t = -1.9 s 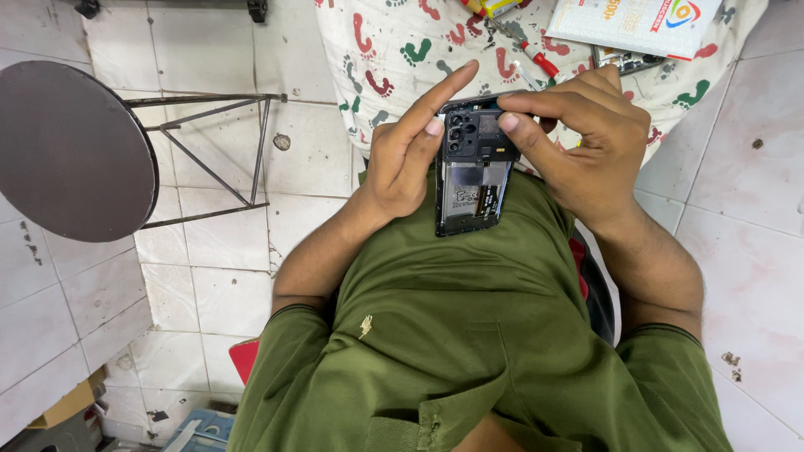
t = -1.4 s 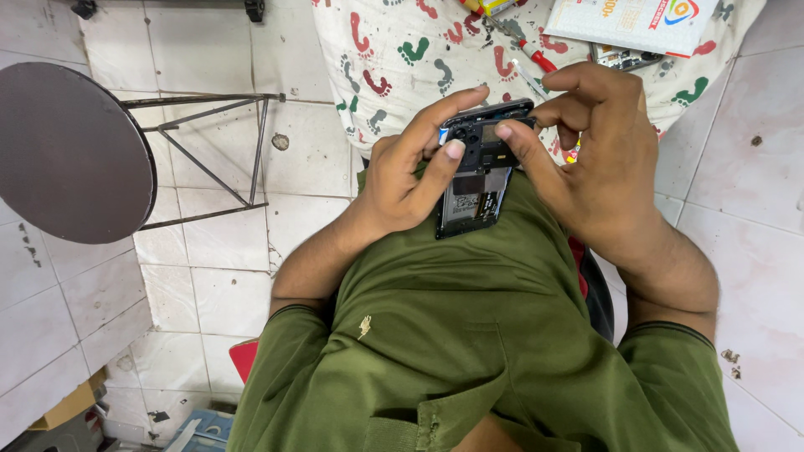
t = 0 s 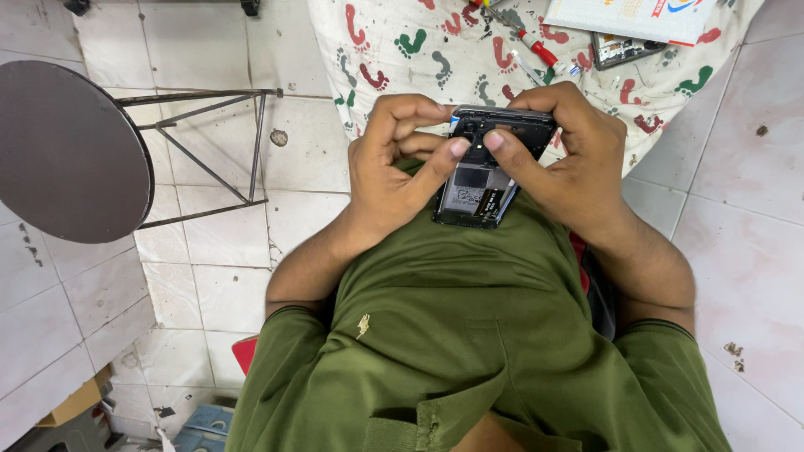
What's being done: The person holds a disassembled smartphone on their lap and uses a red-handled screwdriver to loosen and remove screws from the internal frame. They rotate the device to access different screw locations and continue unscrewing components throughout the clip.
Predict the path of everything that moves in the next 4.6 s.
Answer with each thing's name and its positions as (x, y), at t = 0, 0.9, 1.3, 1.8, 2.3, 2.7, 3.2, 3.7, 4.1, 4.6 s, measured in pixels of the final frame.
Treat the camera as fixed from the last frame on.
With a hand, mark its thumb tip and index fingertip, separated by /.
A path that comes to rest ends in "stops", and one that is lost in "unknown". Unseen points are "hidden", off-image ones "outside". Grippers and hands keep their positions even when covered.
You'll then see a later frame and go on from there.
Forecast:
opened black smartphone: (487, 167) (488, 168) (490, 167) (503, 176) (504, 179) (505, 180) (506, 183) (510, 176) (496, 170) (487, 163)
black motherboard cover plate: (499, 139) (501, 140) (505, 140) (521, 146) (528, 154) (529, 154) (530, 157) (532, 158) (513, 144) (501, 128)
left hand: (454, 144)/(432, 108) (444, 126)/(450, 124) (462, 154)/(466, 96) (485, 176)/(492, 129) (485, 172)/(496, 134) (487, 171)/(497, 137) (485, 167)/(492, 137) (486, 171)/(496, 140) (476, 146)/(488, 123) (463, 131)/(477, 106)
right hand: (493, 134)/(518, 118) (494, 136)/(522, 121) (498, 134)/(522, 121) (497, 141)/(508, 119) (503, 148)/(520, 134) (489, 157)/(516, 135) (497, 163)/(514, 133) (493, 157)/(510, 135) (498, 154)/(542, 102) (516, 152)/(520, 121)

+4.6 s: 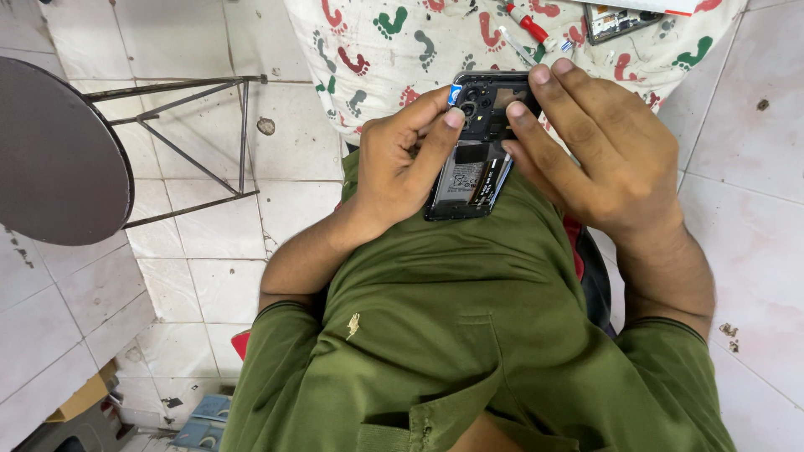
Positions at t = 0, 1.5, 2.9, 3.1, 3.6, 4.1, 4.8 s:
opened black smartphone: (480, 148) (490, 159) (495, 151) (495, 152) (494, 153) (491, 154) (514, 149)
black motherboard cover plate: (495, 109) (508, 125) (531, 163) (529, 163) (528, 160) (526, 153) (588, 167)
left hand: (454, 114)/(470, 85) (471, 130)/(480, 96) (464, 110)/(470, 80) (464, 111)/(472, 84) (463, 113)/(469, 87) (465, 122)/(469, 84) (478, 177)/(493, 78)
right hand: (511, 136)/(515, 102) (513, 153)/(491, 111) (531, 174)/(548, 133) (530, 176)/(548, 136) (525, 176)/(546, 134) (527, 172)/(548, 131) (577, 190)/(602, 132)

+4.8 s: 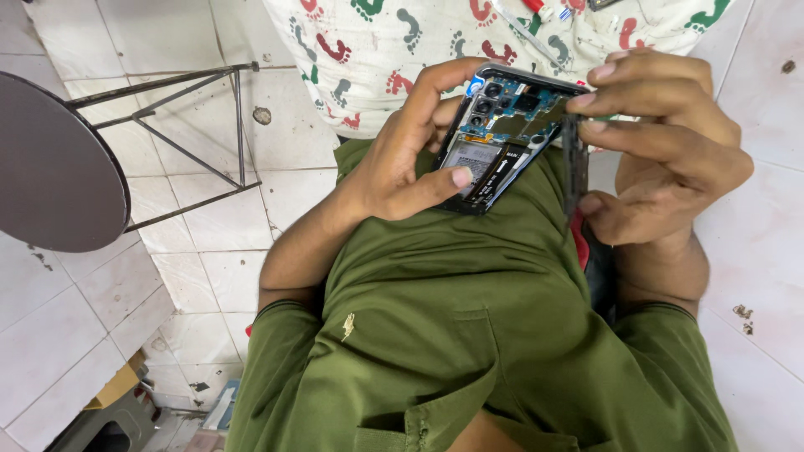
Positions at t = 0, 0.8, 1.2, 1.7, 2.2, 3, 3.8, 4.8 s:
opened black smartphone: (499, 141) (490, 134) (485, 140) (483, 140) (486, 147) (503, 172) (497, 158) (494, 147)
black motherboard cover plate: (574, 161) (590, 153) (509, 114) (501, 107) (504, 113) (524, 159) (513, 137) (506, 115)
left hand: (461, 173)/(472, 64) (454, 168)/(448, 33) (454, 149)/(467, 49) (457, 135)/(472, 51) (467, 119)/(485, 77) (477, 161)/(497, 131) (461, 133)/(477, 95) (460, 121)/(469, 69)
right hand: (563, 187)/(589, 121) (666, 182)/(604, 125) (515, 137)/(519, 105) (507, 141)/(504, 103) (525, 141)/(505, 106) (512, 151)/(532, 102) (536, 123)/(600, 33) (546, 115)/(588, 41)

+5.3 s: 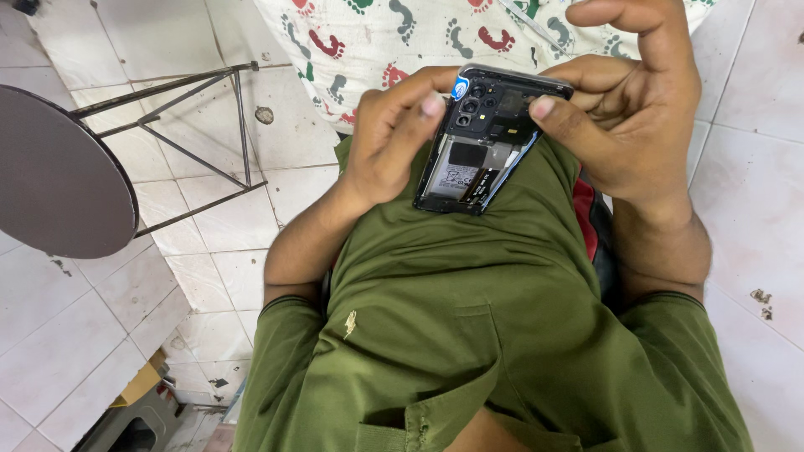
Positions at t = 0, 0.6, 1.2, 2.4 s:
opened black smartphone: (486, 142) (484, 150) (482, 139) (501, 151)
black motherboard cover plate: (502, 109) (500, 125) (498, 107) (517, 135)
left hand: (439, 103)/(475, 73) (461, 102)/(470, 84) (447, 102)/(461, 68) (489, 159)/(490, 99)
right hand: (543, 94)/(595, 10) (541, 106)/(596, 21) (539, 122)/(569, 33) (561, 107)/(562, 99)

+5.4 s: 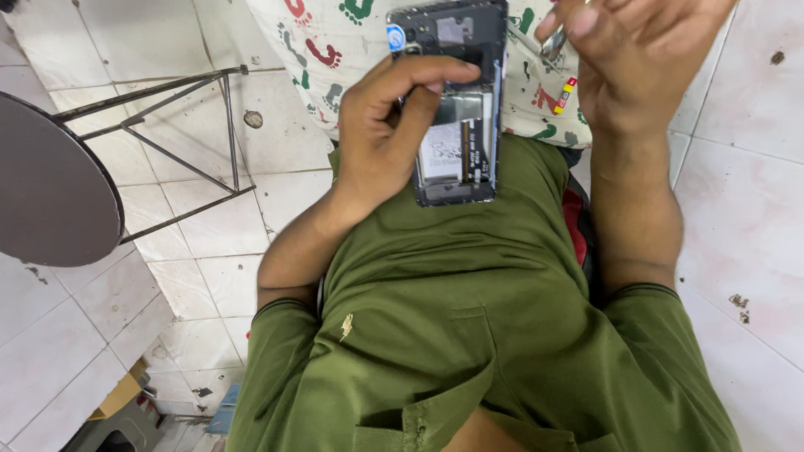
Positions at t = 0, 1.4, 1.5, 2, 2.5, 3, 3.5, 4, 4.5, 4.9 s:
opened black smartphone: (455, 107) (466, 129) (463, 131) (463, 134) (462, 131) (462, 133) (456, 139) stops
black motherboard cover plate: (452, 40) (464, 85) (462, 80) (464, 85) (471, 87) (473, 87) (457, 91) (463, 98) (472, 93) (465, 90)
red and yellow screwdriver with white cap: hidden (626, 108) (615, 114) (613, 96) (596, 117) (532, 138) (493, 144) (498, 155) (521, 157) (514, 142)
left hand: (434, 85)/(452, 56) (474, 139)/(465, 123) (471, 136)/(463, 121) (470, 138)/(462, 123) (482, 140)/(466, 65) (466, 131)/(463, 63) (456, 128)/(458, 59) (451, 135)/(459, 59) (455, 133)/(465, 54) (451, 133)/(460, 59)

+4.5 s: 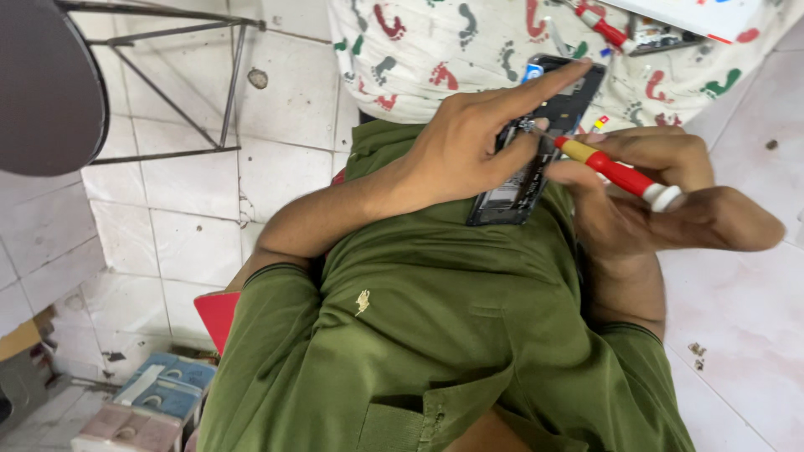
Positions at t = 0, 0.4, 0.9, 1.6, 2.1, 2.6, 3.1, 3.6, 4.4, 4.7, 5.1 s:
red and yellow screwdriver with white cap: (605, 166) (595, 152) (591, 163) (595, 164) (662, 131) (643, 150) (644, 156) (651, 169) (663, 164) (638, 165) (634, 161)
left hand: (521, 136)/(572, 62) (519, 135)/(566, 65) (519, 138)/(581, 66) (524, 134)/(573, 67) (544, 149)/(548, 118) (531, 140)/(527, 128) (526, 141)/(526, 129) (525, 137)/(525, 128) (536, 139)/(533, 86) (533, 121)/(537, 57) (533, 127)/(540, 61)
right hand: (559, 147)/(671, 174) (567, 153)/(649, 154) (547, 161)/(669, 154) (542, 153)/(628, 146) (649, 137)/outside (620, 154)/(754, 148) (624, 159)/(762, 155) (643, 172)/outside (640, 173)/(790, 155) (605, 168)/(665, 142) (595, 161)/(645, 136)

